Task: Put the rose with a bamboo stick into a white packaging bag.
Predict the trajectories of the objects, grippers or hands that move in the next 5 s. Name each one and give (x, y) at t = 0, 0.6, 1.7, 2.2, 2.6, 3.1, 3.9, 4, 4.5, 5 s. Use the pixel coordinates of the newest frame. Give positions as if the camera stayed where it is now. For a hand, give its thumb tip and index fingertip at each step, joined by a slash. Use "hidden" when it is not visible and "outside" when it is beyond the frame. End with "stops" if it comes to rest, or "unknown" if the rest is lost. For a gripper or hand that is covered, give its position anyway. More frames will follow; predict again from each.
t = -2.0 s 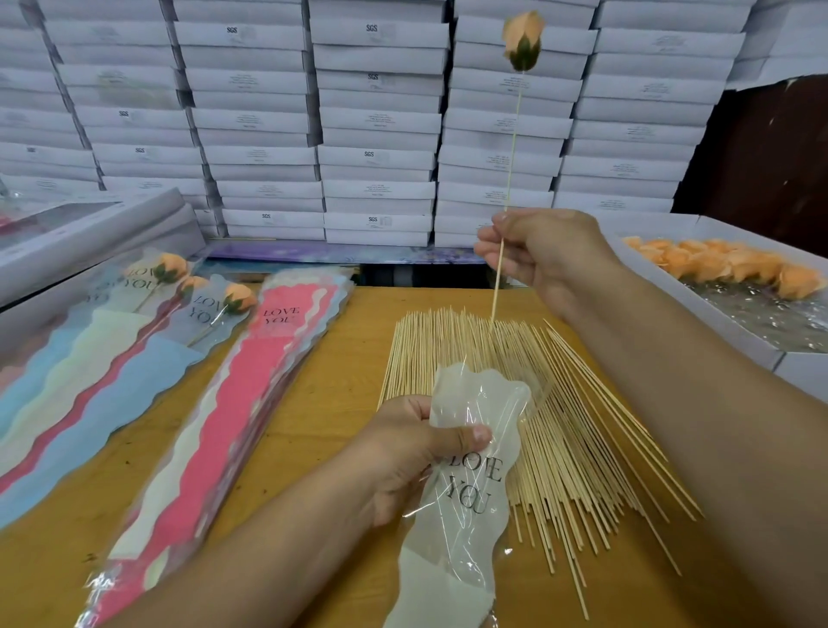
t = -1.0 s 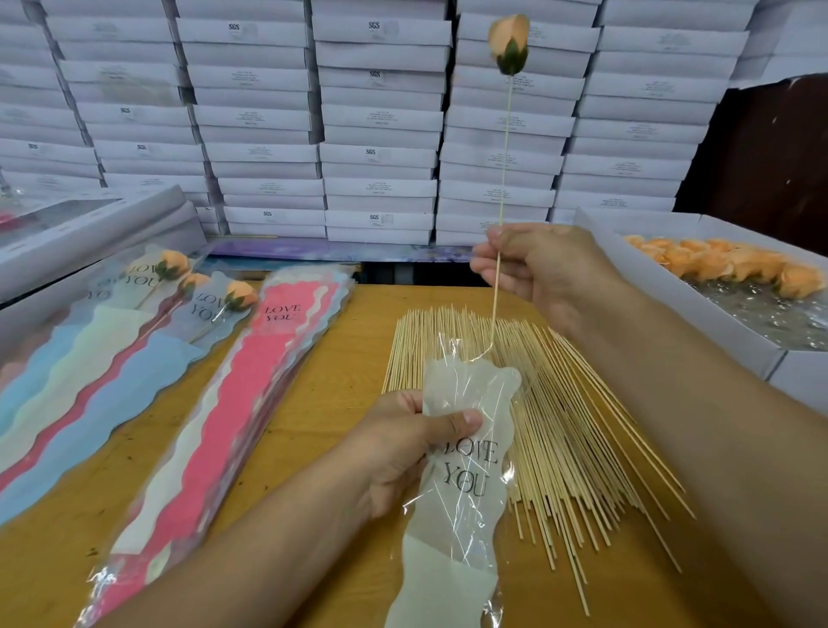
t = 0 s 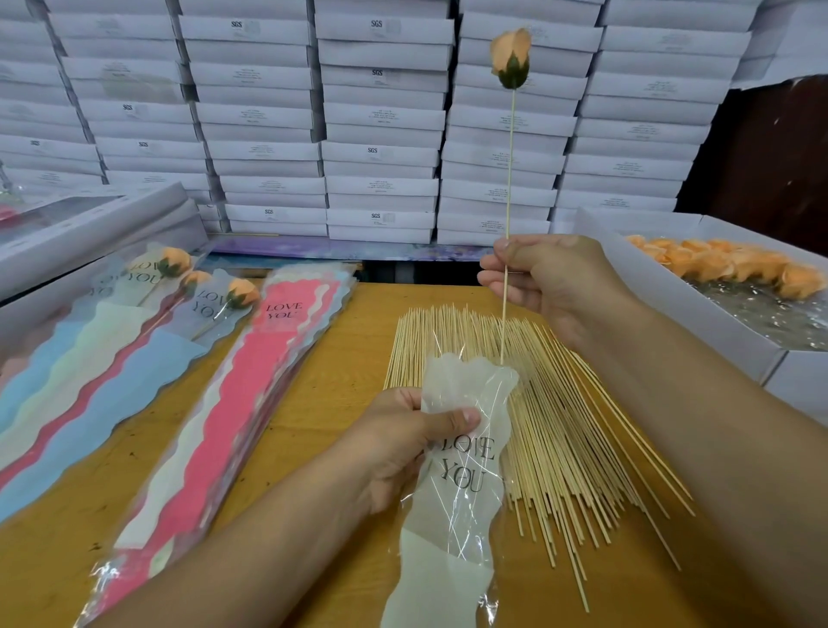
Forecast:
orange rose on a bamboo stick: (511, 61) (543, 19) (497, 56) (486, 81) (522, 35) (513, 48) (471, 84) (479, 83) (488, 86) (490, 93)
white LOVE YOU packaging bag: (450, 513) (450, 517) (444, 521) (462, 515) (463, 525) (462, 526) (442, 510) (446, 509) (446, 503) (458, 510)
left hand: (481, 426)/(481, 421) (487, 434)/(482, 421) (495, 443)/(484, 424) (488, 425)/(483, 416) (489, 441)/(489, 429) (490, 444)/(488, 430) (466, 380)/(473, 394) (473, 392)/(472, 392) (465, 381)/(466, 387) (477, 392)/(476, 392)
right hand: (493, 246)/(494, 247) (509, 221)/(509, 223) (464, 243)/(464, 247) (460, 259)/(460, 262) (476, 228)/(474, 226) (471, 234)/(472, 236) (454, 264)/(453, 268) (459, 263)/(457, 266) (451, 291)/(452, 289) (477, 207)/(473, 210)

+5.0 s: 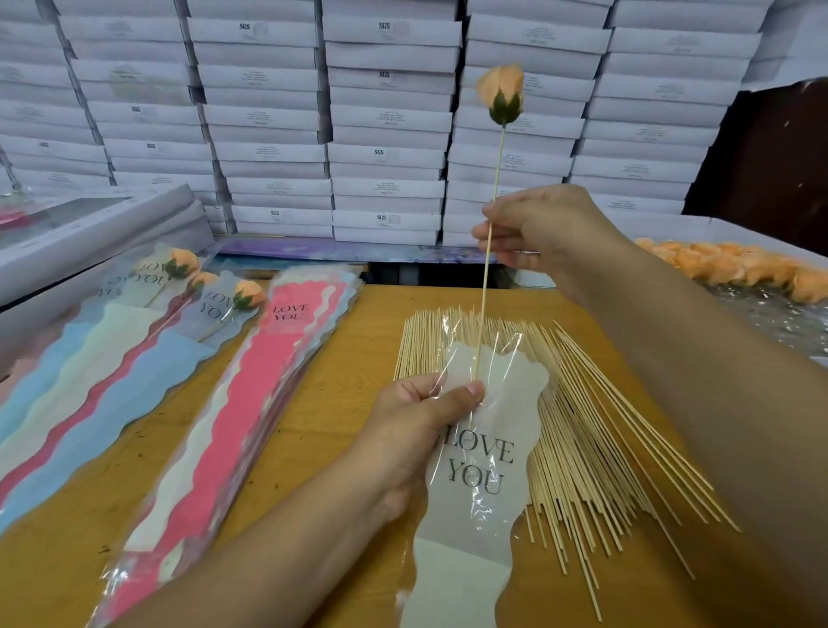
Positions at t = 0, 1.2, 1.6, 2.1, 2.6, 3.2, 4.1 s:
orange rose on a bamboo stick: (502, 96) (486, 190) (476, 237) (472, 253) (460, 275) (455, 308) (439, 349)
white LOVE YOU packaging bag: (468, 515) (464, 513) (459, 511) (466, 513) (458, 507) (456, 507) (432, 504)
left hand: (487, 396)/(486, 396) (477, 390)/(477, 390) (476, 387)/(472, 388) (483, 391)/(484, 393) (475, 380)/(474, 382) (472, 381)/(476, 387) (434, 342)/(453, 365)
right hand: (487, 210)/(483, 213) (472, 242)/(475, 252) (462, 292)/(463, 298) (463, 283)/(466, 293) (455, 296)/(477, 312) (452, 287)/(451, 280) (440, 278)/(429, 310)

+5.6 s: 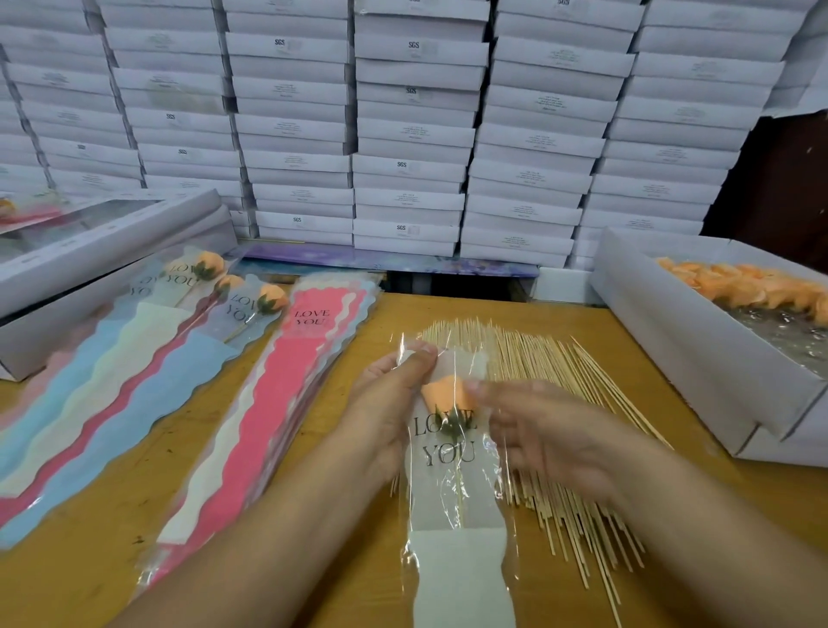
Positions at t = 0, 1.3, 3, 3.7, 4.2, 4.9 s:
orange rose on a bamboo stick: (449, 404) (492, 336) (441, 215) (296, 253) (225, 272) (225, 272)
white LOVE YOU packaging bag: (455, 518) (508, 470) (386, 363) (214, 348) (142, 342) (131, 361)
left hand: (438, 350)/(435, 353) (518, 436)/(517, 434) (400, 356)/(406, 349) unknown
right hand: (460, 395)/(452, 406) (496, 412)/(483, 409) (558, 376)/(525, 383) (551, 383)/(526, 384) (552, 385)/(526, 383) (546, 395)/(523, 388)

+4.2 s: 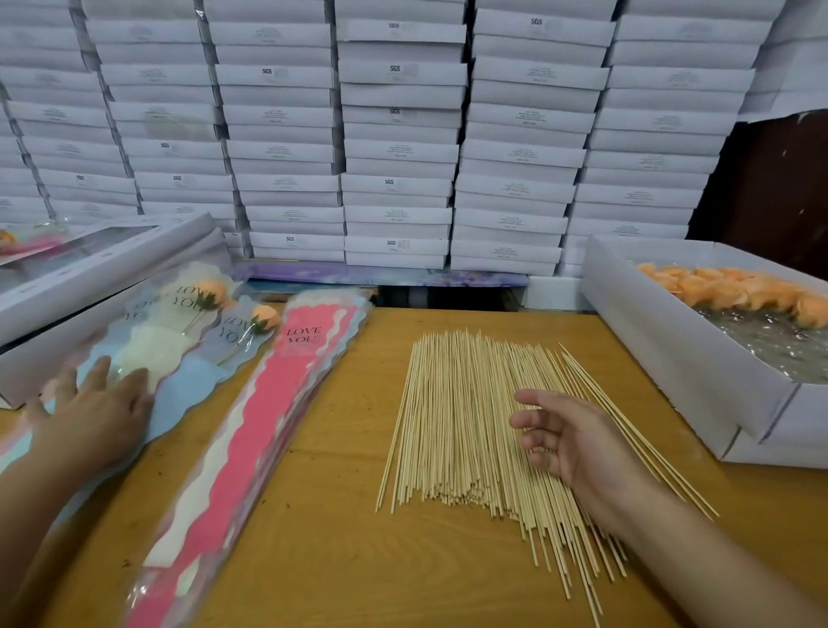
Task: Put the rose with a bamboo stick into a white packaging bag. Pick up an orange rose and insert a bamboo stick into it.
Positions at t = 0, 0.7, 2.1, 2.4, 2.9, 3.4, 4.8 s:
white LOVE YOU packaging bag: (136, 365) (121, 385) stops
orange rose head: hidden hidden hidden hidden (682, 289) (681, 284) (442, 400)
left hand: (140, 399)/(133, 399) (354, 358)/(342, 336) (390, 382)/(392, 374) (388, 383)/(393, 378) (391, 382)/(406, 398) (391, 383)/(406, 406) (452, 413)/(455, 400)
right hand: (534, 395)/(510, 394) (529, 404)/(506, 398) (663, 306)/(682, 277) (656, 303)/(668, 275) (666, 301)/(676, 295) (681, 309)/(684, 304) (476, 385)/(467, 362)

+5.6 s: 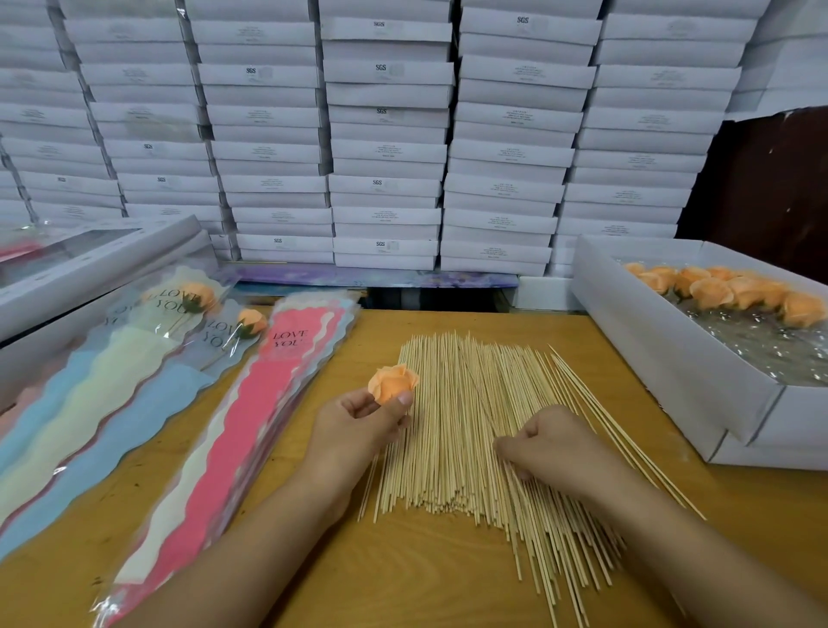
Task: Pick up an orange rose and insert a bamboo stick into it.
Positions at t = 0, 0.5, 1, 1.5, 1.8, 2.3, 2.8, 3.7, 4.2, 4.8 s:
orange rose head: (393, 385) (371, 374) (318, 361) (313, 359) (315, 360) (316, 362) stops
bamboo stick: (495, 434) (517, 430) (514, 399) (503, 426) (502, 430) (502, 431) (499, 424) (495, 409) stops
left hand: (406, 393)/(404, 389) (387, 386)/(388, 382) (336, 362)/(348, 358) (331, 359)/(343, 358) stops
right hand: (494, 442)/(516, 471) (522, 442)/(529, 469) (549, 429)/(541, 436) (547, 446)/(536, 449) (542, 448)/(538, 456) (542, 451)/(535, 454) (537, 441)/(527, 435) (523, 423)/(529, 425) (526, 413)/(523, 433) (522, 413)/(519, 421)

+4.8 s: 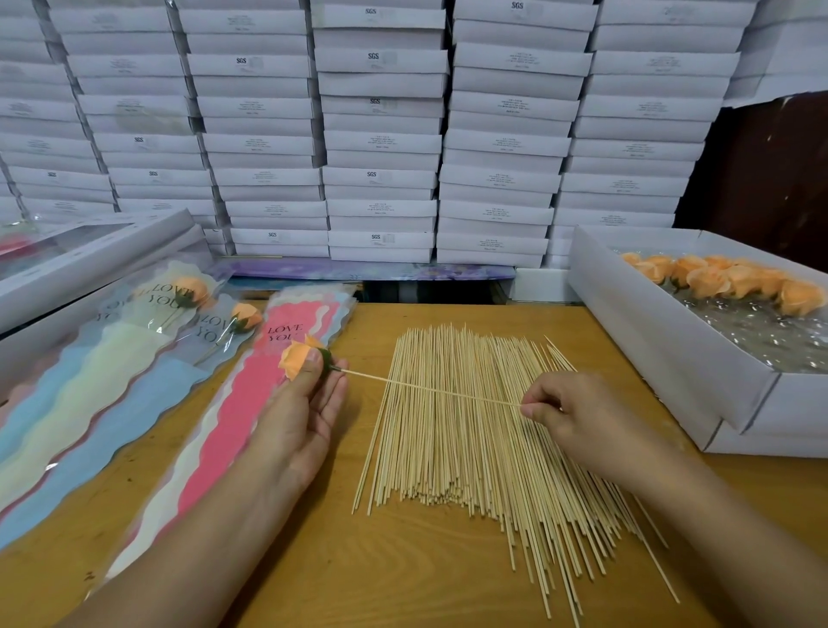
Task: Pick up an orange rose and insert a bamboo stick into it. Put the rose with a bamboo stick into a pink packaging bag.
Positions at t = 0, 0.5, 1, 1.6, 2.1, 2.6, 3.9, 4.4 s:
orange rose head: (304, 360) (307, 360) (313, 351) (420, 219) (446, 206) (452, 207) (464, 221) hidden
bamboo stick: (488, 399) (490, 399) (479, 449) (486, 398) (502, 392) (507, 392) (519, 383) hidden
pink LOVE YOU packaging bag: (222, 443) (222, 443) (222, 443) (232, 447) (212, 441) (199, 441) (450, 501) hidden
left hand: (321, 357)/(333, 353) (323, 356)/(335, 353) (326, 348)/(342, 350) (297, 357)/(295, 357) (253, 388)/(220, 403) (231, 387)/(199, 395) (455, 467)/(462, 416) unknown
right hand: (517, 404)/(514, 413) (520, 403)/(518, 423) (508, 474)/(494, 476) (498, 457)/(481, 442) (506, 435)/(490, 421) (509, 427)/(494, 415) (513, 398)/(488, 380) unknown

